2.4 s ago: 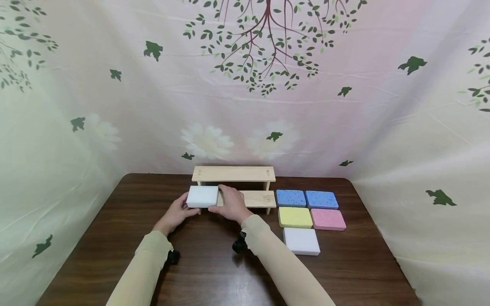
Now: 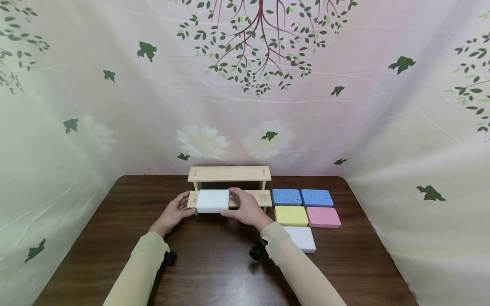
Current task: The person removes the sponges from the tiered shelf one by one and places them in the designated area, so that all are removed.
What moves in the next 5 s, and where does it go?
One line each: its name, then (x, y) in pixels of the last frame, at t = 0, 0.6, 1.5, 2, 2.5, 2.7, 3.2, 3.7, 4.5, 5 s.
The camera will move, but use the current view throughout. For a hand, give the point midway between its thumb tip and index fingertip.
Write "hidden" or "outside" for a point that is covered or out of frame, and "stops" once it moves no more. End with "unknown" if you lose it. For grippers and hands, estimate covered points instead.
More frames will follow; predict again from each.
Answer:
white sponge: (213, 201) (218, 202) (231, 208) (242, 209) (248, 209) (250, 210) (264, 213) (281, 214) (301, 218) (313, 222)
right hand: (227, 202) (233, 204) (246, 208) (257, 211) (263, 211) (265, 212) (279, 214) (296, 217) (317, 222) (329, 225)

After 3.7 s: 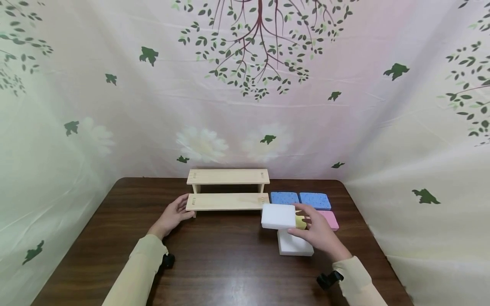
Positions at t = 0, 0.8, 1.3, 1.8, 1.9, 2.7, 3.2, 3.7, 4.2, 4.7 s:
white sponge: (279, 216) (299, 220) (310, 224) (319, 226) (320, 226) (329, 236) (330, 239) (329, 241) stops
right hand: (294, 219) (315, 223) (326, 227) (334, 230) (335, 230) (344, 238) (345, 240) (344, 243) stops

